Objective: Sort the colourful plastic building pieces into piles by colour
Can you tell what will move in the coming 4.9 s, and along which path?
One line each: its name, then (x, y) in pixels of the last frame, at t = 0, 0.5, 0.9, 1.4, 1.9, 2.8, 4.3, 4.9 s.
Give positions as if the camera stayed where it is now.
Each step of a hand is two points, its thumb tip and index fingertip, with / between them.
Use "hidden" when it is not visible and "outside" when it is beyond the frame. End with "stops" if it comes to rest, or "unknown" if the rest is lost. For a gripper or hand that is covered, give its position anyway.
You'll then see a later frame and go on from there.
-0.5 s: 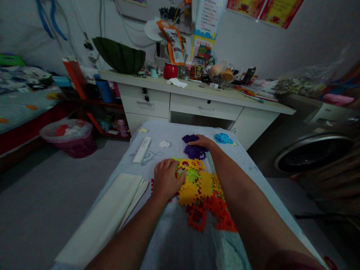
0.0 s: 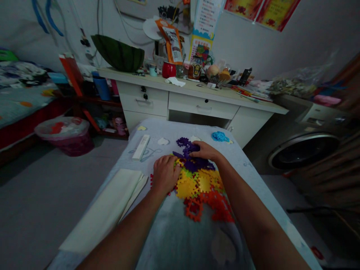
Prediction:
pile of colourful plastic building pieces: (197, 186) (191, 187) (191, 186) (190, 185) (193, 183) (196, 179) (194, 181) (195, 178)
bunch of purple building pieces: (193, 159) (190, 177) (196, 176) (191, 171) (192, 170) (194, 168) hidden hidden
bunch of light blue building pieces: (220, 137) (220, 137) (220, 137) (220, 137) (220, 137) (217, 135) (203, 163) (207, 159)
left hand: (177, 165)/(179, 159) (180, 162)/(180, 157) (188, 173)/(184, 164) (180, 164)/(182, 159) (184, 167)/(183, 161) (184, 166)/(183, 162) (187, 174)/(182, 161) (199, 188)/(198, 177)
right hand: (190, 155)/(190, 147) (194, 198)/(190, 161) (200, 192)/(201, 159) (199, 175)/(193, 156) (202, 163)/(202, 164) (214, 138)/(219, 133) (206, 179)/(205, 165) (213, 167)/(214, 160)

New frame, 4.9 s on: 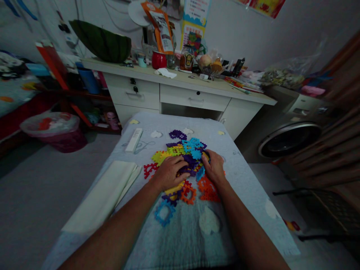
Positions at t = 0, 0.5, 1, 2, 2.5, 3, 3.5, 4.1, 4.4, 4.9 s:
pile of colourful plastic building pieces: (186, 167) (184, 172) (186, 173) (181, 174) (187, 169) (191, 167) (192, 168) (184, 167) stops
left hand: (189, 175)/(188, 165) (175, 160)/(168, 151) (182, 168)/(184, 159) (159, 219)/(161, 208) (164, 180)/(163, 174) (178, 172)/(172, 153) (185, 164)/(183, 143) (168, 146)/(162, 137) (166, 149)/(161, 136) (164, 152)/(159, 136)
right hand: (203, 156)/(205, 150) (197, 168)/(194, 160) (193, 167)/(194, 158) (199, 161)/(200, 152) (211, 154)/(216, 148) (203, 158)/(210, 148) (196, 155)/(198, 145) (188, 135)/(187, 134) (175, 130)/(178, 124) (174, 140)/(172, 136)

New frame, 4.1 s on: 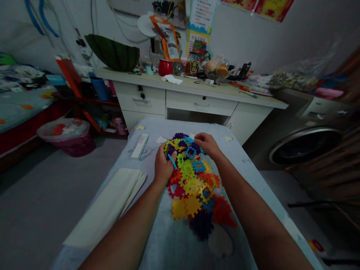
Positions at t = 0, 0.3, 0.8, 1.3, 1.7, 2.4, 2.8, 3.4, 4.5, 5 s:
pile of colourful plastic building pieces: (191, 175) (190, 175) (189, 177) (193, 186) (195, 185) (196, 183) (195, 187) (193, 181) stops
left hand: (175, 153)/(168, 143) (172, 156)/(167, 142) (170, 159)/(165, 142) (172, 159)/(172, 146) (174, 167)/(176, 148) (185, 173)/(186, 151) (191, 158)/(187, 142) (187, 155)/(182, 145) (187, 212)/(182, 170) (191, 193)/(185, 161)
right hand: (194, 141)/(194, 140) (181, 135)/(184, 129) (180, 146)/(178, 142) (203, 171)/(197, 165) (218, 153)/(218, 150) (195, 158)/(194, 156) (203, 165)/(201, 165) (213, 171)/(215, 162) (210, 171)/(213, 160) unknown

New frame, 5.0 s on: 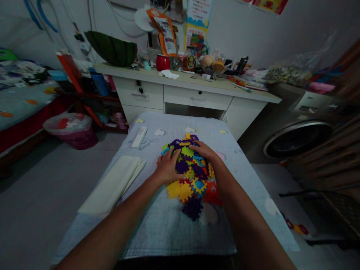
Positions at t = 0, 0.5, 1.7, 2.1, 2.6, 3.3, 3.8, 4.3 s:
left hand: (185, 177)/(180, 150) (181, 159)/(180, 138) (177, 185)/(175, 161) (184, 177)/(184, 156) (186, 165)/(183, 145) (174, 204)/(175, 168) (181, 170)/(181, 156) (189, 189)/(189, 169)

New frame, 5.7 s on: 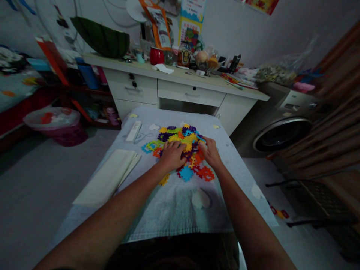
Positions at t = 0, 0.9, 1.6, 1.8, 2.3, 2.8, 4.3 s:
pile of colourful plastic building pieces: (184, 150) (181, 148) (177, 150) stops
left hand: (184, 158)/(186, 147) (170, 148)/(162, 135) (169, 142)/(168, 135) (166, 140)/(162, 132) (174, 148)/(169, 138) (170, 146)/(168, 143) (166, 144)/(160, 135)
right hand: (199, 145)/(200, 139) (192, 159)/(193, 146) (181, 139)/(185, 132) (183, 130)/(182, 126) (185, 128)/(189, 125) (185, 133)/(185, 132) (187, 138)/(182, 136)

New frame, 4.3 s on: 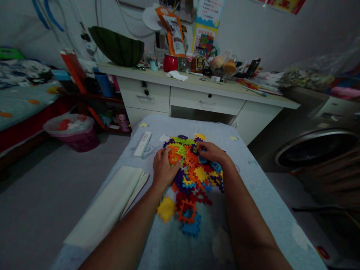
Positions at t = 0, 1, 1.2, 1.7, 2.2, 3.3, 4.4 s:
left hand: (178, 161)/(172, 150) (172, 157)/(169, 148) (172, 157)/(169, 148) (182, 162)/(173, 148) (175, 156)/(173, 148) (173, 153)/(173, 149) (164, 148)/(170, 146)
right hand: (202, 154)/(197, 151) (191, 146)/(189, 144) (187, 142)/(183, 137) (173, 141)/(176, 137) (194, 159)/(191, 153) (185, 203)/(186, 174) (171, 192)/(170, 183)

